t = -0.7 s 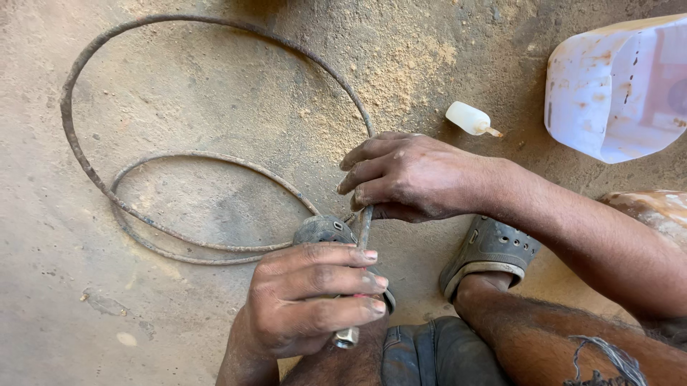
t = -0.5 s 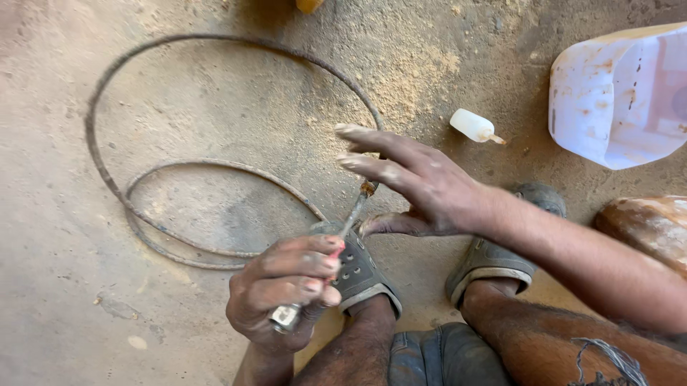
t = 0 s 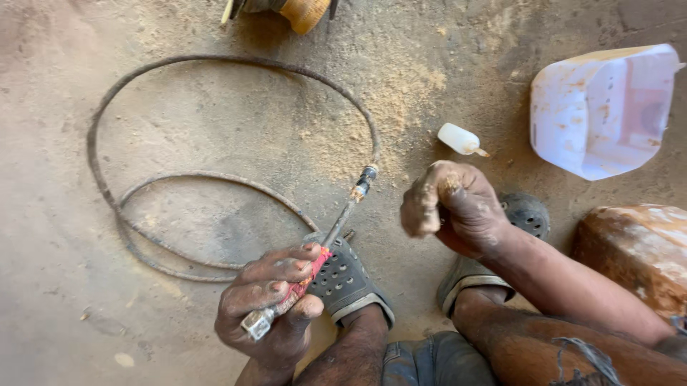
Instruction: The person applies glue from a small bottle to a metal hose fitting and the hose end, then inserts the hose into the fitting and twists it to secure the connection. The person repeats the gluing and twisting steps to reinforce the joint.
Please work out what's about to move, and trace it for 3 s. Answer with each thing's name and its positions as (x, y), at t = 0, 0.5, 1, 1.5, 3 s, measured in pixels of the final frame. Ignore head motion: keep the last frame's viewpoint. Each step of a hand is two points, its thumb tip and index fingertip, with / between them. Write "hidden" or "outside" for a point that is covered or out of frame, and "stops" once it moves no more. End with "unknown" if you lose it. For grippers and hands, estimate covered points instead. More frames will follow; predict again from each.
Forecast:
long grey hose with metal fitting: (327, 83) (330, 84) (315, 80) (321, 82) (313, 87)
left hand: (318, 309)/(279, 290) (322, 309)/(290, 289) (336, 307)/(298, 288) (337, 310)/(302, 292) (399, 316)/(408, 311)
right hand: (456, 184)/(434, 207) (565, 243)/(453, 268) (398, 239)/(401, 209) (367, 249)/(381, 189) (392, 240)/(373, 227)

